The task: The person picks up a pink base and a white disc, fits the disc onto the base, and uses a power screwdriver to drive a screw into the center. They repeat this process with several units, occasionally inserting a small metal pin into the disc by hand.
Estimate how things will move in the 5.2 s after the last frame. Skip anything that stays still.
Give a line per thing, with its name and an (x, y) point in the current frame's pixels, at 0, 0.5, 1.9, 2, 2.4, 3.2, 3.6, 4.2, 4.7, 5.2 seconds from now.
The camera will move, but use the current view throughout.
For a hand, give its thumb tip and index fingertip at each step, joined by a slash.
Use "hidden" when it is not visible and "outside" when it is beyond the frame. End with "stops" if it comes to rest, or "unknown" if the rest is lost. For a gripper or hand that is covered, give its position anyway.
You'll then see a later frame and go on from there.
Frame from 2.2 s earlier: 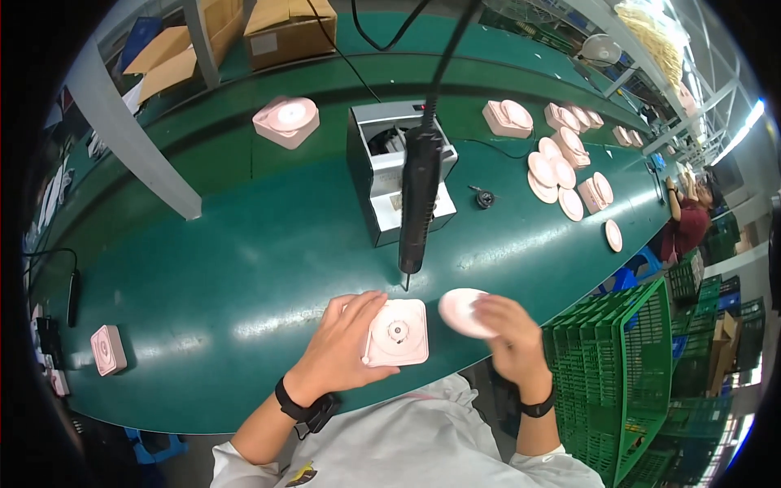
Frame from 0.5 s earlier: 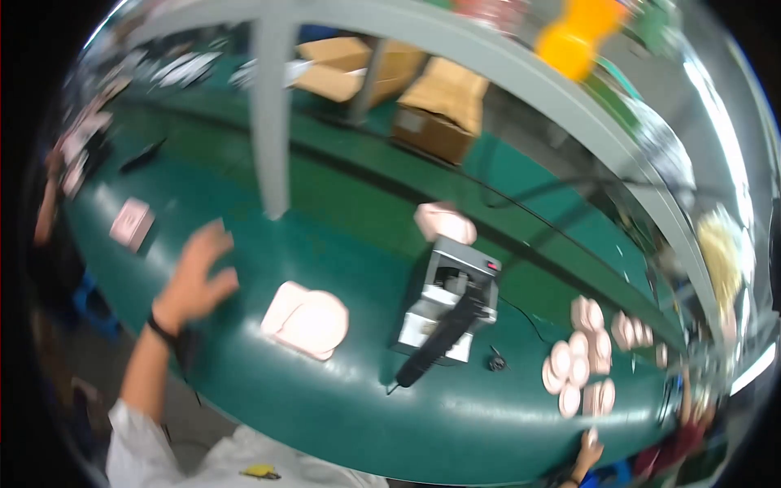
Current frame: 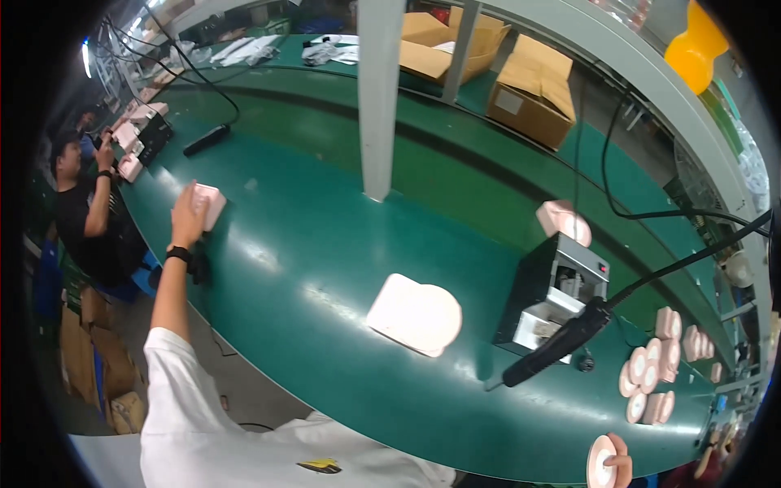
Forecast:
pink turntable base: (412, 316) (412, 316) (424, 327) (432, 330) (464, 348) (465, 350) (463, 349) (462, 348) (461, 347) (471, 315)
pink and white disc: (430, 316) (430, 316) (431, 324) (439, 326) (473, 346) (475, 350) (473, 349) (473, 348) (472, 347) (480, 315)
pink turntable base: (207, 205) (291, 302) (405, 404) stops
pink and white disc: (602, 462) (429, 416) (420, 411) stops
black power screwdriver: (558, 345) (558, 345) (528, 313) (548, 322) (652, 346) (640, 360) (611, 379) (571, 366) (569, 365) (613, 381)
left hand: (211, 200)/(199, 180) (284, 336)/(288, 286) (398, 355)/(440, 304) (406, 358)/(449, 307) (445, 375)/(485, 329) (446, 379)/(486, 328) (447, 379)/(487, 326) (449, 379)/(486, 325) (450, 381)/(486, 326) (453, 335)/(480, 288)
right hand: outside/(606, 462) (399, 457)/(436, 404) (513, 342)/(545, 336) (533, 340)/(557, 337) (633, 323)/(633, 317) (631, 338)/(624, 341) (585, 355)/(578, 349) (513, 329)/(526, 329) (512, 329)/(526, 328) (586, 355)/(583, 349)

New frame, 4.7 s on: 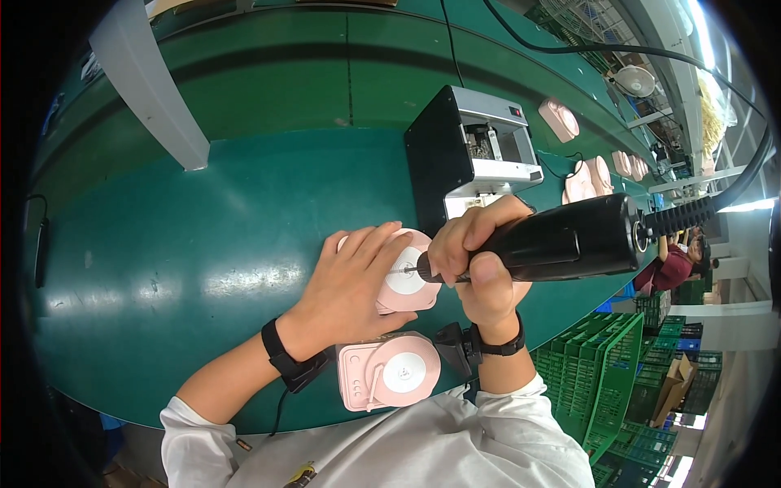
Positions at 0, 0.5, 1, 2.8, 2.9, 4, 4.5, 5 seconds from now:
pink turntable base: (393, 276) (377, 229) (564, 124) stops
pink and white disc: (406, 270) (393, 228) (382, 58) stops
pink turntable base: (384, 372) (384, 372) (401, 367) (491, 334) (483, 322) (670, 197) stops
pink and white disc: (404, 371) (404, 371) (415, 364) (503, 331) (499, 319) (680, 204) stops
black power screwdriver: (537, 244) (600, 251) (603, 223) (524, 271) (514, 260) hidden (523, 246) (523, 246)
pink turntable with disc: (615, 226) (615, 226) (615, 226) (615, 226) (615, 226) (609, 226) (590, 283) (467, 364)
left hand: (405, 314)/(407, 236) (375, 265)/(374, 198) (388, 386)/(405, 316) (373, 317)/(380, 233) (359, 298)/(364, 217) (302, 223)/(289, 180) (297, 218)/(278, 178) (421, 381)/(426, 334)
right hand: (473, 264)/(475, 236) (587, 256)/(565, 235) (595, 215)/(577, 217) (457, 311)/(481, 276) (460, 297)/(482, 269) (590, 223)/(604, 214) (554, 287)/(580, 272) (523, 314)/(529, 280)

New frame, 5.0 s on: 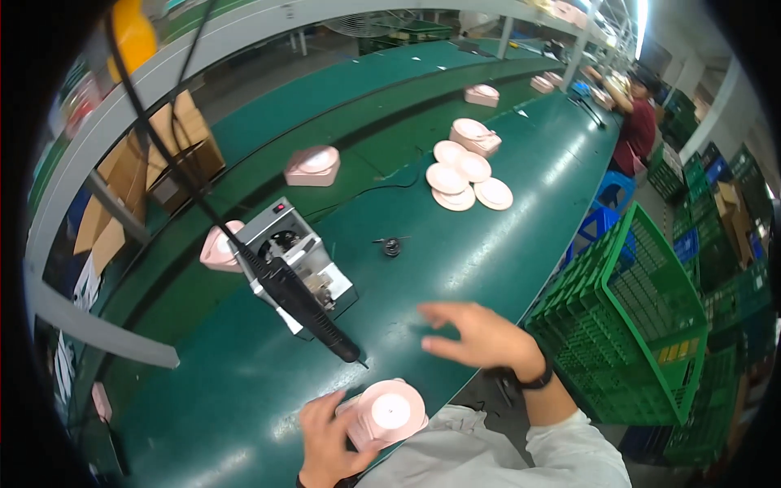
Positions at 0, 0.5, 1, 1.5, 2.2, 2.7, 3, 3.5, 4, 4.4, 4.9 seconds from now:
pink turntable with disc: (386, 415) (391, 423) (394, 421) (398, 422) (362, 402) (350, 407) (350, 407) (349, 407) (355, 406) stops
thin metal pin: (390, 239) (385, 241) (380, 242) (385, 282) (401, 388) (371, 399) (368, 401) (362, 401) stops
left hand: (372, 439)/(340, 404) (405, 449)/(377, 400) (396, 443)/(374, 395) (402, 440)/(384, 392) (387, 426)/(360, 385) (338, 397)/(341, 378) (339, 399)/(342, 379) (337, 398)/(341, 378) (376, 427)/(349, 383) (382, 430)/(353, 380) (382, 429)/(353, 380)
right hand: (431, 342)/(427, 306) (377, 247)/(388, 236) (391, 251)/(392, 240) (393, 214)/(396, 209) (402, 384)/(398, 383) (391, 393)/(390, 390) (386, 398)/(388, 397) (379, 399)/(391, 399) (387, 393)/(394, 396) (382, 395)/(385, 397) (377, 394)/(384, 397)

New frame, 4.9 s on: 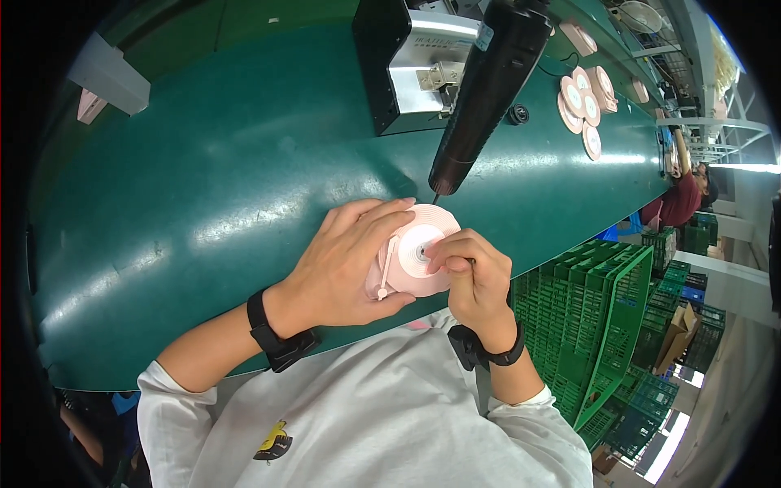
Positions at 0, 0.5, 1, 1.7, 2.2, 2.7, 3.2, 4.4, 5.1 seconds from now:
pink turntable with disc: (412, 253) (409, 253) outside stops
pink turntable with disc: (603, 89) (603, 89) (603, 89) (592, 87) (604, 132) (473, 227) (500, 236) (525, 195) (526, 219)
pink turntable base: (92, 105) (92, 105) (142, 35) (174, 33) (171, 62) (174, 140) stops
thin metal pin: (426, 254) (517, 212) (538, 173) (504, 131) (504, 131) (504, 131) (498, 120) (537, 214) (539, 215)
left hand: (399, 295)/(414, 215) (365, 296)/(399, 214) (205, 42)/(177, 20) (174, 49)/(139, 36) (179, 160)/(139, 125) (435, 277)/(461, 221) (487, 276)/(507, 217) (515, 230)/(532, 166) (500, 253)/(529, 190)
right hand: (448, 251)/(440, 256) (514, 187)/(494, 196) (549, 154)/(537, 151) (583, 90)/(605, 98) (588, 145)/(616, 133) (479, 241)/(497, 183) (493, 136)/(497, 124) (544, 213)/(541, 199) (567, 218)/(541, 212)

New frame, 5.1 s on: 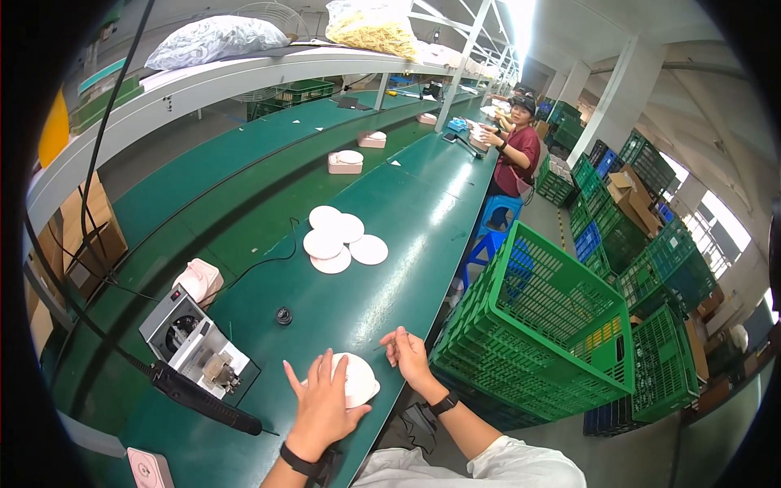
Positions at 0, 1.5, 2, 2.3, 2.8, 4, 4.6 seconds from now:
pink turntable with disc: (347, 381) (349, 381) (349, 382) (349, 381) (350, 386) (362, 428) (152, 322)
pink turntable base: (149, 470) (149, 470) (149, 470) (149, 470) (149, 470) (149, 470) outside
thin metal pin: (379, 348) (342, 377) (339, 378) (339, 378) (339, 380) (310, 320) (313, 321)
left hand: (365, 408)/(335, 359) (364, 402)/(337, 360) (363, 401)/(335, 362) (366, 402)/(335, 361) (366, 406)/(334, 362) (373, 448)/(340, 405) (185, 455)/(142, 434)
right hand: (398, 328)/(380, 343) (348, 362)/(351, 370) (339, 367)/(347, 369) (338, 369)/(345, 369) (341, 378)/(347, 375) (313, 307)/(322, 309) (325, 254)/(331, 239)

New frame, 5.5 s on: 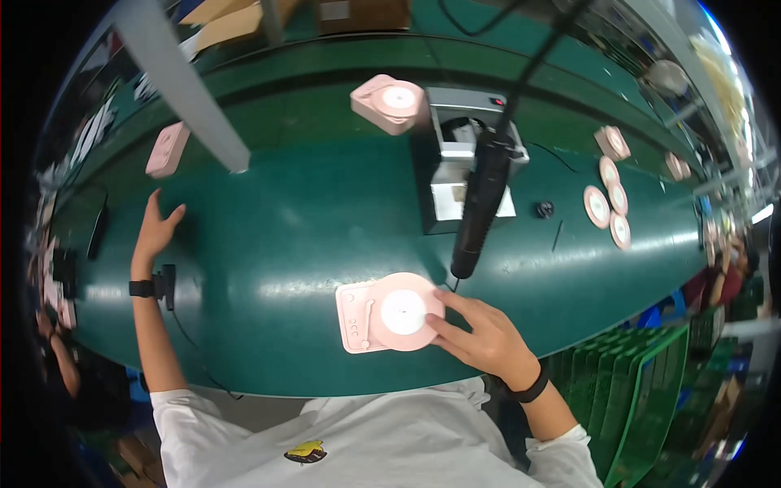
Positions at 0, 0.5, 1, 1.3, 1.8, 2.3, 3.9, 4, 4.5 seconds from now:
black power screwdriver: (481, 205) (481, 205) (481, 205) (481, 205) (481, 205) (481, 205) (625, 183) (602, 167) (574, 158)
pink turntable base: (383, 315) (406, 330) stops
pink turntable base: (167, 149) (174, 143) (157, 193) (173, 231) (364, 279) (372, 236) (394, 262) (396, 261) (387, 249)
pink and white disc: (404, 311) (423, 324) stops
pink and white disc: (620, 231) (620, 231) (621, 229) (580, 286) (548, 323) (424, 228) (407, 256) (406, 255) (397, 241)
left hand: (181, 205)/(160, 186) (182, 146)/(169, 134) (156, 198)/(135, 199) (171, 258)/(143, 250) (291, 284)/(266, 228) (363, 276)/(358, 200) (385, 302)/(374, 216) (385, 301)/(372, 215) (381, 289)/(362, 208)
right hand: (439, 333)/(438, 315) (497, 306)/(521, 282) (593, 239)/(619, 242) (537, 324)/(578, 292) (548, 331)/(553, 326) (447, 237)/(455, 218) (594, 172)/(591, 155) (565, 151)/(566, 146) (534, 138)/(536, 149)

